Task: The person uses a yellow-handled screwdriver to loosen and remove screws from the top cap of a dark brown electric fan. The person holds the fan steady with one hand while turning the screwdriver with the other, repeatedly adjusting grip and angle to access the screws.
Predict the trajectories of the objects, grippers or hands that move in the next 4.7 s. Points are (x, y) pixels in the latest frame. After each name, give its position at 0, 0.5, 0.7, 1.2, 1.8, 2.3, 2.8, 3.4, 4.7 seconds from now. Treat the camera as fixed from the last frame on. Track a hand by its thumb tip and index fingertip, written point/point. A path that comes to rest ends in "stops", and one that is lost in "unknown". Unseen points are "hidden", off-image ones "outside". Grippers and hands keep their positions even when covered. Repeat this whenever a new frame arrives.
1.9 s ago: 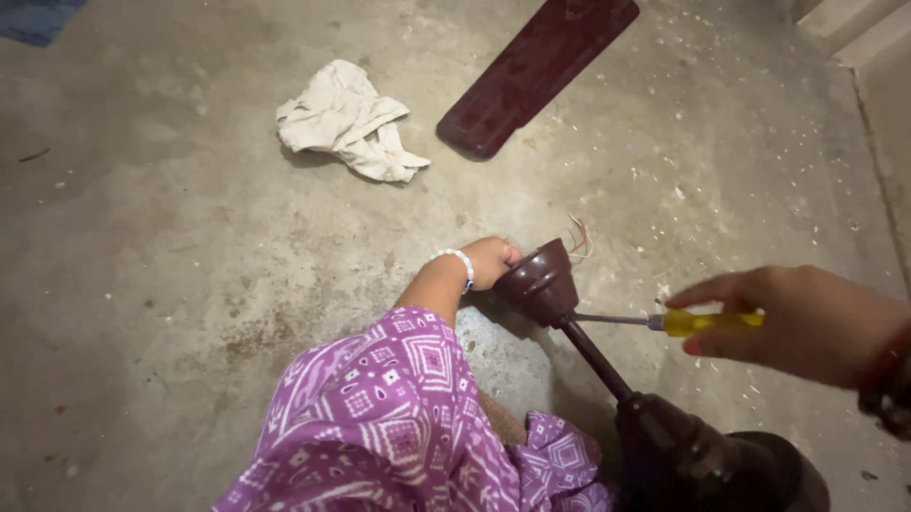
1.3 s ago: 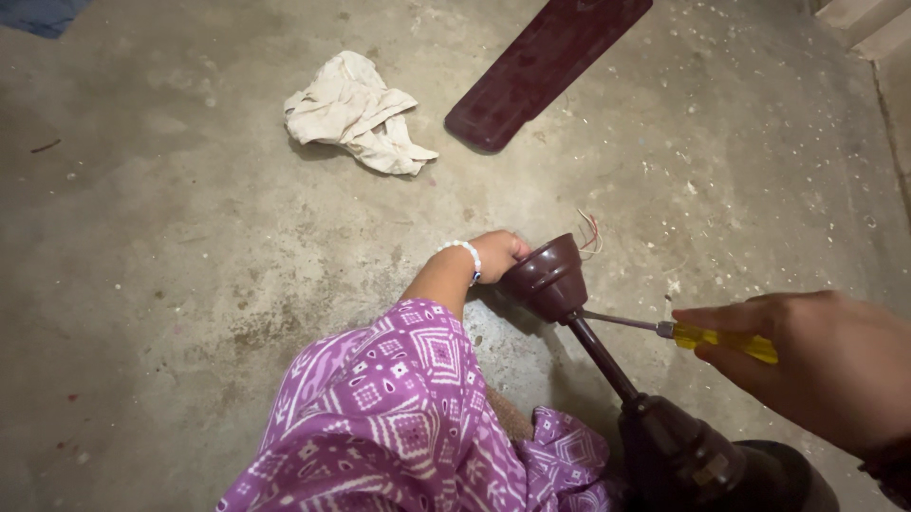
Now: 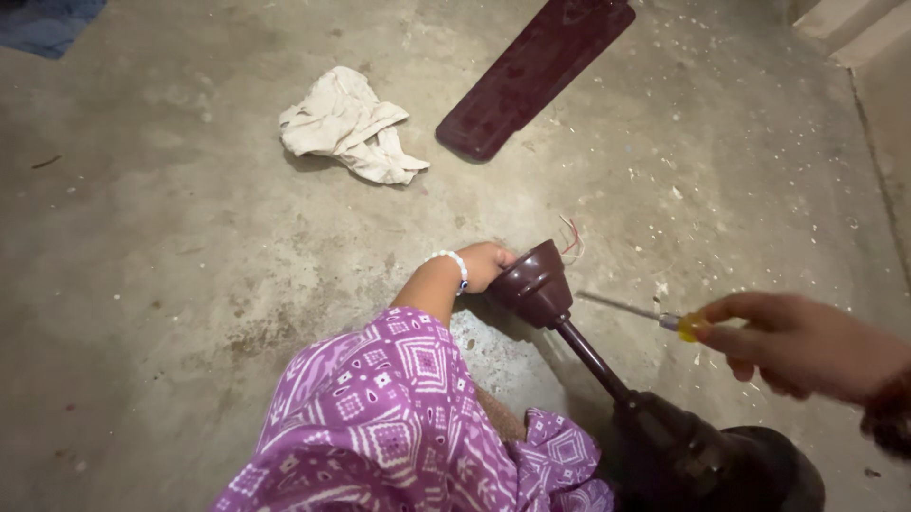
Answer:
yellow-handled screwdriver: (675, 324) (687, 348) (682, 351) (681, 364) (712, 389) (692, 386) (676, 377) (688, 434) (715, 400)
dark brown ceiling fan body with rod and cap: (626, 401) (632, 397) (640, 403) (648, 418) (641, 412) (639, 409) (632, 403) (644, 415) (632, 390)
left hand: (507, 280)/(520, 283) (531, 242)/(534, 262) (531, 211)/(538, 241) (545, 261)/(562, 276) (533, 254)/(556, 274) (537, 253)/(550, 270) (535, 252)/(546, 272) (550, 253)/(546, 274) (625, 366)/(621, 367)
right hand: (707, 330)/(711, 332) (688, 379)/(699, 339) (685, 383)/(697, 343) (689, 398)/(699, 354) (742, 448)/(751, 409) (729, 442)/(727, 406) (716, 442)/(708, 391) (710, 460)/(720, 425) (748, 425)/(763, 396)

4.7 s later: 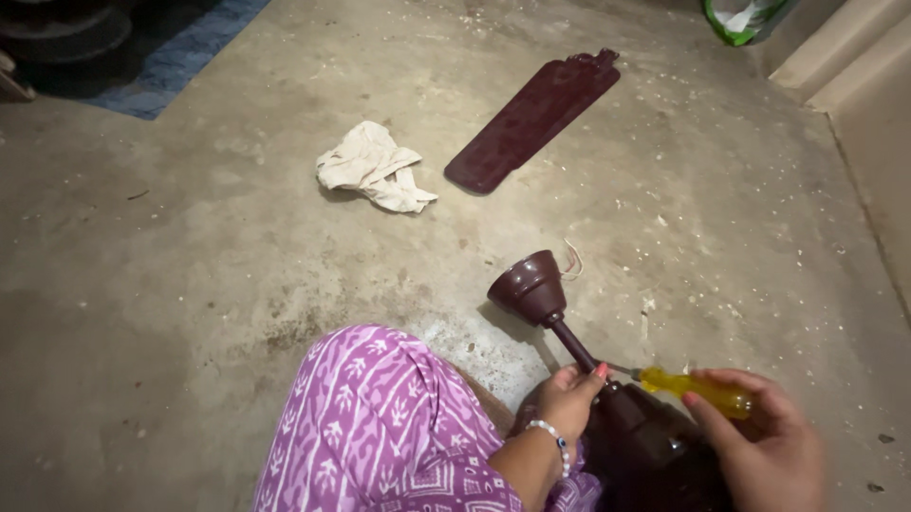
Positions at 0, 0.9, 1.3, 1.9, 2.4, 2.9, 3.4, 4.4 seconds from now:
yellow-handled screwdriver: (666, 381) (641, 333) (636, 332) (633, 333) (615, 319) (619, 306) (623, 311) (704, 314)
left hand: (604, 369)/(603, 373) (594, 364)/(597, 364) (594, 364)/(596, 364) (587, 352)/(582, 343) (587, 352)/(584, 350) (591, 355)/(589, 352) (589, 355)/(586, 351) (584, 351)/(582, 346)
right hand: (693, 400)/(705, 376) (693, 343)/(720, 325) (688, 341)/(713, 325) (659, 354)/(660, 322) (639, 328)/(635, 318) (631, 303)/(650, 307) (637, 324)/(632, 307) (717, 322)/(716, 303)

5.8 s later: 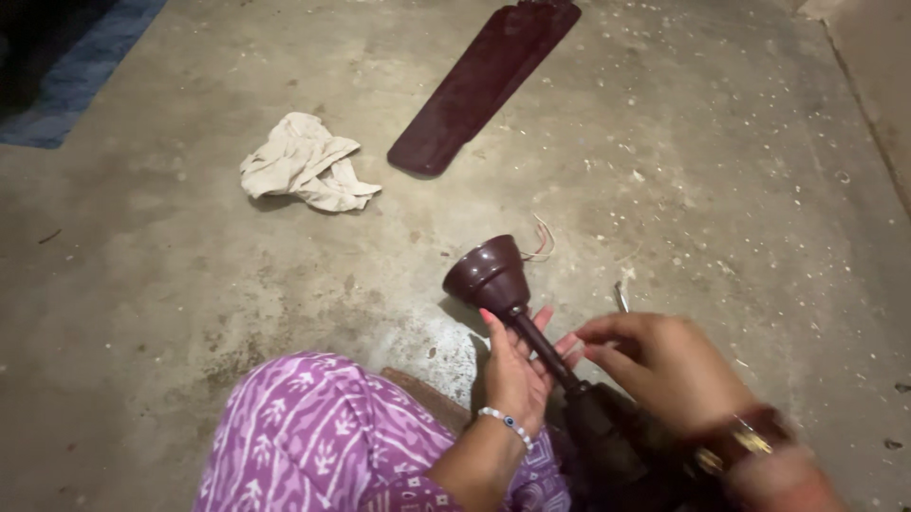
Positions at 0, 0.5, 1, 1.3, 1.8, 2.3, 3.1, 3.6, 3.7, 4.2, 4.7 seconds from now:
left hand: (485, 317)/(537, 311) (494, 312)/(533, 316) (501, 311)/(529, 313) (499, 312)/(530, 317) (505, 315)/(529, 318) (487, 297)/(517, 296) (491, 298)/(531, 308) (493, 297)/(527, 303) (496, 293)/(524, 299) (487, 292)/(520, 304) (484, 292)/(516, 300)
right hand: (591, 355)/(587, 338) (522, 313)/(525, 301) (519, 307)/(529, 301) (516, 307)/(526, 300) (573, 303)/(575, 299) (541, 347)/(561, 368) (533, 351)/(559, 370) (534, 355)/(556, 366) (535, 359)/(559, 362) (533, 364)/(553, 354) (531, 357)/(556, 367)

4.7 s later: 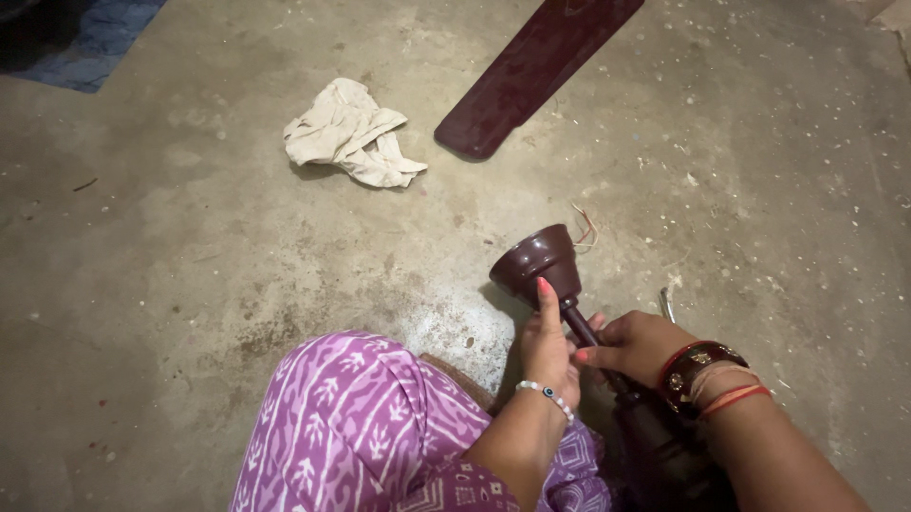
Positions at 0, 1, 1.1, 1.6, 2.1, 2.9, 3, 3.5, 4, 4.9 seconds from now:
yellow-handled screwdriver: (666, 306) (666, 306) (666, 306) (681, 297) (795, 300) outside outside outside outside outside
dark brown ceiling fan body with rod and cap: (625, 393) (636, 394) (641, 399) (639, 397) (626, 396) (656, 415) (661, 419) (677, 437) (690, 448) (692, 429)
left hand: (539, 285)/(566, 296) (548, 286)/(569, 301) (555, 287)/(571, 301) (556, 285)/(573, 305) (551, 280)/(569, 303) (568, 296)/(598, 299) (574, 300)/(604, 300) (608, 323)/(621, 312) (657, 368)/(654, 351) (635, 336)/(646, 324)
right hand: (581, 358)/(603, 370) (666, 351)/(705, 359) (664, 376)/(693, 372) (683, 311)/(701, 310) (812, 313)/(793, 275) (806, 442)/(799, 414) (805, 452)/(801, 422) (823, 482)/(821, 451) (826, 509)/(820, 476) (805, 464)/(801, 437)

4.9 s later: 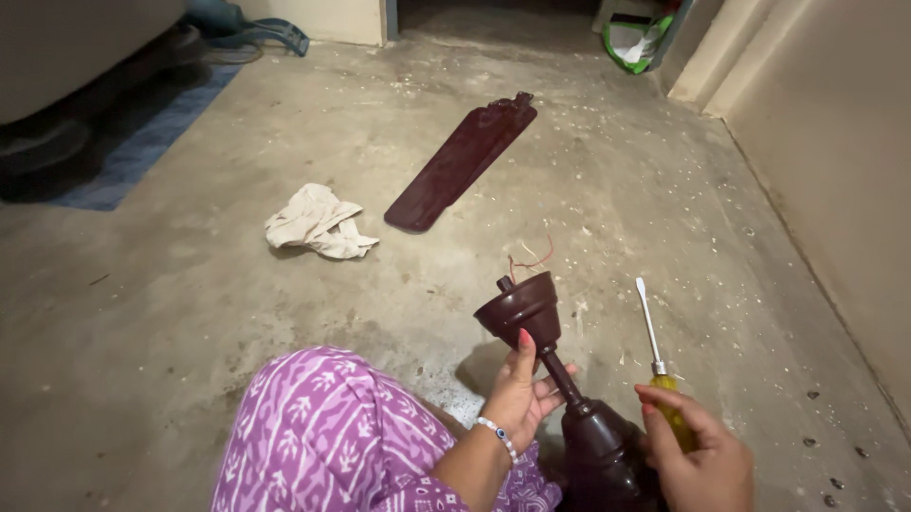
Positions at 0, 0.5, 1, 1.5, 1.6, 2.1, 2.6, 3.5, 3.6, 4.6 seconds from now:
yellow-handled screwdriver: (659, 370) (661, 331) (670, 376) (618, 362) (621, 362) (609, 358) (606, 357) (577, 338) (551, 334) (580, 298)
dark brown ceiling fan body with rod and cap: (579, 407) (558, 394) (553, 393) (555, 396) (554, 395) (554, 394) (554, 395) (555, 393) (559, 396) (543, 394)
left hand: (521, 336)/(543, 338) (502, 331)/(536, 340) (501, 330)/(533, 342) (501, 330)/(532, 340) (503, 332)/(527, 340) (502, 331)/(521, 338) (504, 330)/(522, 338) (505, 328)/(520, 340) (509, 329)/(525, 340) (497, 331)/(511, 348)
right hand: (648, 410)/(645, 393) (597, 400)/(653, 324) (647, 377)/(659, 357) (635, 357)/(634, 356) (634, 353)/(632, 355) (622, 349)/(619, 354) (623, 348)/(619, 352) (570, 349)/(592, 294) (588, 333)/(602, 307) (578, 300)/(608, 292)

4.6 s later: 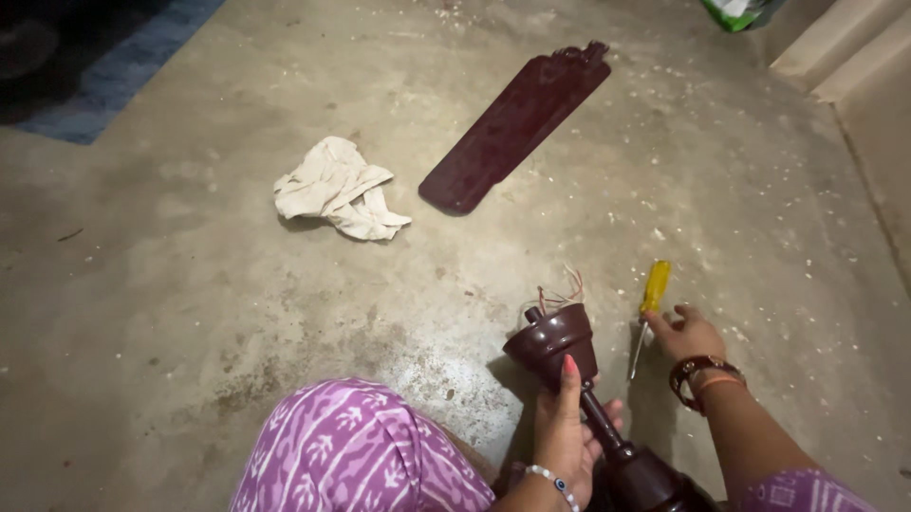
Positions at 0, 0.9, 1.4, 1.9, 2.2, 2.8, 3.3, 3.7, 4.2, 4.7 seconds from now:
yellow-handled screwdriver: (648, 310) (801, 327) (755, 419) (740, 417) (736, 415) (710, 421) (695, 404) (664, 396) (646, 380) (667, 378)
right hand: (648, 316)/(683, 308) (819, 307)/(789, 313) (757, 403)/(757, 402) (730, 402)/(736, 400) (723, 401)/(734, 398) (700, 417)/(734, 366) (730, 434)/(741, 384) (711, 438)/(681, 383) (667, 402)/(666, 378) (706, 406)/(688, 366)

